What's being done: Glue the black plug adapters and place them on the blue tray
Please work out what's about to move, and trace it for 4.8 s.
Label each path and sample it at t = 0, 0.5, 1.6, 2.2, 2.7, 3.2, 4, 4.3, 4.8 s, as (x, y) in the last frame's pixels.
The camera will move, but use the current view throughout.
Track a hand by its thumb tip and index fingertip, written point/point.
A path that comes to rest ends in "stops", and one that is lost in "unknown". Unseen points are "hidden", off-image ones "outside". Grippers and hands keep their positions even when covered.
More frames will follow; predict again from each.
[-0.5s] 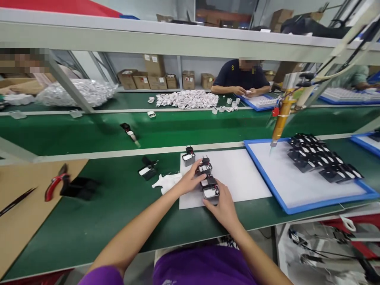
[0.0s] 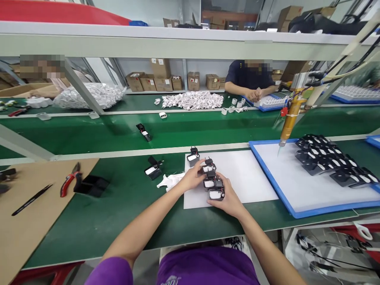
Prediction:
bunch of black plug adapters: (212, 180) (217, 178) (218, 172) (220, 171) (229, 167) (330, 178) (333, 173) (329, 171) (324, 172)
left hand: (207, 176)/(207, 159) (208, 190)/(206, 170) (212, 183)/(207, 162) (215, 189)/(211, 165) (206, 179)/(202, 158) (207, 173)/(204, 157) (208, 173)/(205, 158) (207, 177)/(205, 161) (195, 166)/(189, 152)
right hand: (209, 200)/(216, 173) (225, 191)/(224, 163) (234, 168)/(231, 161) (218, 183)/(228, 156) (222, 179)/(230, 155) (320, 184)/(335, 168) (318, 182)/(344, 167) (318, 180)/(347, 168) (284, 131)/(290, 123)

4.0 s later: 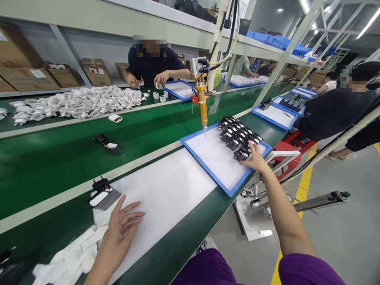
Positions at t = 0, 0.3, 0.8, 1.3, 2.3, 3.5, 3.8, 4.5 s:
bunch of black plug adapters: (243, 151) (241, 150) (233, 171) stops
black plug adapter: (104, 196) (104, 196) (100, 208) (138, 215) (130, 222) stops
black plug adapter: (108, 144) (108, 144) (108, 144) (108, 144) (92, 205) (84, 264) outside (115, 260)
gold glue dispenser gun: (202, 105) (202, 105) (199, 115) (167, 130) (159, 118) hidden hidden hidden
left hand: (134, 217)/(125, 195) (137, 221)/(127, 198) (112, 216)/(89, 202) (148, 221)/(145, 204) (112, 214)/(110, 183) (136, 233)/(124, 224) (142, 239)/(130, 226) (151, 233)/(143, 218)
right hand: (239, 160)/(247, 142) (238, 159)/(249, 142) (201, 130)/(204, 121) (167, 141)/(167, 136) (158, 134)/(159, 131) (92, 161)/(83, 156) (75, 171)/(77, 179) (60, 175)/(57, 179)

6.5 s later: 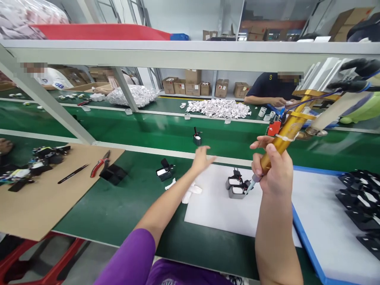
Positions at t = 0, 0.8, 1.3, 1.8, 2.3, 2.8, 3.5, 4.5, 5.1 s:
black plug adapter: (197, 139) (213, 194) (207, 204) (221, 206) (231, 204) (236, 205) (241, 203) (242, 199) (244, 199)
gold glue dispenser gun: (286, 135) (287, 134) (283, 141) (283, 142) (287, 141) (287, 140) (285, 139) (307, 135) (345, 139)
left hand: (216, 158)/(212, 149) (212, 209)/(214, 175) (208, 217)/(212, 195) (222, 215)/(216, 203) (234, 214)/(228, 198) (239, 214)/(233, 199) (242, 211)/(237, 196) (247, 210)/(237, 172) (247, 209)/(240, 175)
right hand: (268, 143)/(260, 140) (266, 144)/(260, 140) (265, 145)/(259, 142) (260, 151)/(253, 146) (262, 151)/(258, 160) (263, 150)/(251, 150) (271, 152)/(254, 146) (287, 138)/(285, 141) (271, 206)/(274, 196)

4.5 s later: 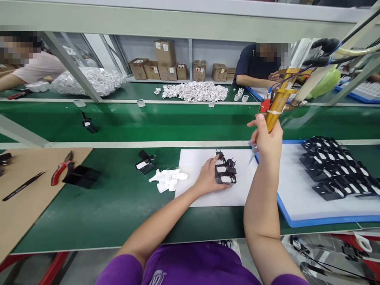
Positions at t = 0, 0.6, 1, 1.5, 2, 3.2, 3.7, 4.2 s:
black plug adapter: (224, 169) (224, 170) (226, 175) (220, 174) (222, 173) (315, 183) (322, 184) (323, 198)
black plug adapter: (220, 160) (219, 162) (218, 174) (214, 177) (215, 176) (306, 185) (314, 189) (317, 202)
black plug adapter: (225, 178) (225, 179) (235, 177) (225, 167) (227, 166) (326, 180) (332, 179) (329, 193)
gold glue dispenser gun: (275, 109) (304, 111) stops
left hand: (230, 187)/(219, 155) (230, 186)/(222, 157) (223, 200)/(216, 167) (211, 192)/(207, 167) (207, 186)/(205, 165) unknown
right hand: (259, 114)/(258, 118) (249, 179)/(251, 170) (227, 187)/(240, 170) (218, 183)/(230, 157) (217, 182)/(229, 156) (296, 190)/(314, 171) (297, 195)/(315, 173) (263, 167)/(263, 156)

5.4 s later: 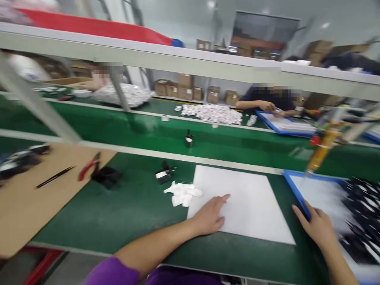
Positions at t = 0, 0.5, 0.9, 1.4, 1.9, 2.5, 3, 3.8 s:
black plug adapter: (189, 140) (189, 140) (189, 140) (216, 140) (231, 188) (242, 196) (280, 191) (289, 199)
gold glue dispenser gun: (324, 148) (324, 148) (313, 150) (296, 143) stops
left hand: (222, 220)/(231, 196) (222, 218)/(229, 196) (203, 173)/(201, 159) (212, 147)/(206, 130) (209, 201)/(222, 179) (222, 208)/(218, 196) (236, 214)/(234, 199) (252, 214)/(245, 205)
right hand: (296, 204)/(298, 202) (280, 200)/(288, 192) (305, 157)/(318, 150) (279, 151)/(276, 153) (272, 156)/(265, 148) (266, 153)/(258, 149) (266, 151)/(261, 161) (267, 152)/(262, 161)

